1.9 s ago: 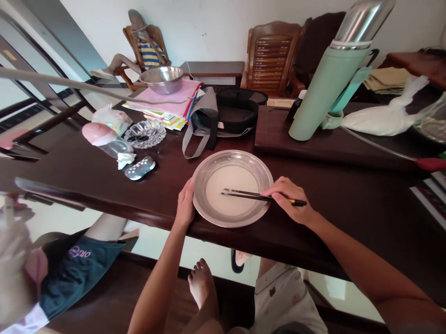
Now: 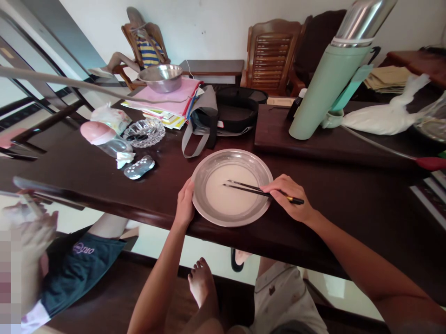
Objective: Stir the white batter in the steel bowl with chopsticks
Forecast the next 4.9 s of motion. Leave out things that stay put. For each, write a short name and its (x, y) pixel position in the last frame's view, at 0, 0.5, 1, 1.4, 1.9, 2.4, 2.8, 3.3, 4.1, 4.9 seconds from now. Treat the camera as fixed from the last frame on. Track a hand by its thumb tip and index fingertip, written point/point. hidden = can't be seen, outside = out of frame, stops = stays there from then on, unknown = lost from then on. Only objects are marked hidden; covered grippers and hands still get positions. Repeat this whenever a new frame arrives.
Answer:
pair of black chopsticks: (263, 192) (273, 193) (268, 199) (265, 196) (268, 190) (274, 196) (274, 197) (263, 194) (265, 190) (269, 189)
right hand: (273, 191)/(265, 194) (283, 186)/(273, 193) (277, 192)/(268, 198) (275, 191)/(267, 195) (276, 188)/(269, 193) (286, 187)/(273, 195) (284, 188)/(272, 196) (273, 192)/(266, 197) (273, 189)/(265, 192) (277, 188)/(269, 192)

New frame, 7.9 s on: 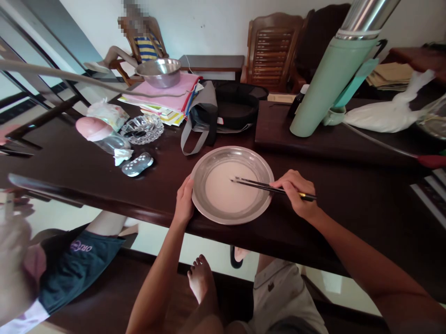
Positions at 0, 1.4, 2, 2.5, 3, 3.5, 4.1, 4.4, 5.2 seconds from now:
pair of black chopsticks: (273, 189) (271, 188) (262, 191) (275, 191) (267, 194) (270, 188) (263, 192) stops
right hand: (282, 183)/(271, 189) (279, 184)/(270, 189) (272, 189)/(264, 193) (284, 182)/(272, 189) (277, 186)/(268, 193) (278, 185)/(268, 190) (272, 191)/(265, 194) stops

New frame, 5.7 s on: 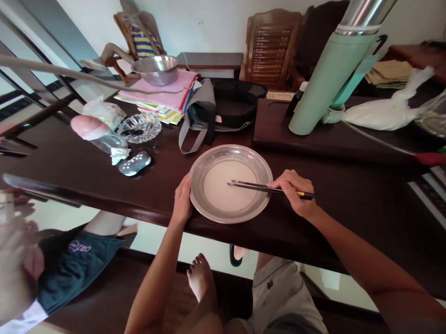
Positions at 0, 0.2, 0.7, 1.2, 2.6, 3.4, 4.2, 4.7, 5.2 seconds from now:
pair of black chopsticks: (270, 189) (261, 190) (272, 189) (263, 194) (264, 196) (262, 192) (273, 189) (262, 194) (268, 188)
right hand: (278, 184)/(269, 190) (270, 189)/(264, 193) (280, 182)/(269, 189) (272, 189)/(264, 194) (272, 189)/(265, 196) (273, 189)/(265, 193) (281, 181)/(270, 190) (272, 189)/(263, 195) (275, 186)/(265, 190)

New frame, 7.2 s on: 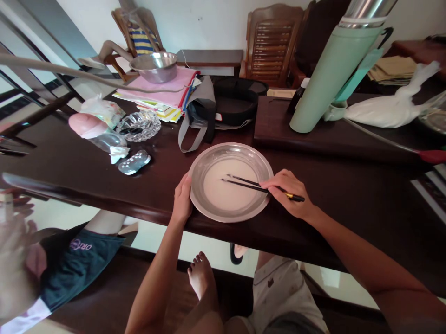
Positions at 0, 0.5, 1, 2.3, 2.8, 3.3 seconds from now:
pair of black chopsticks: (263, 188) (273, 189) (268, 193) (266, 187) (272, 181) (275, 179)
right hand: (271, 188)/(264, 190) (282, 182)/(271, 189) (277, 186)/(269, 192) (277, 180)/(269, 187) (281, 175)/(273, 182) (283, 163)/(274, 171)

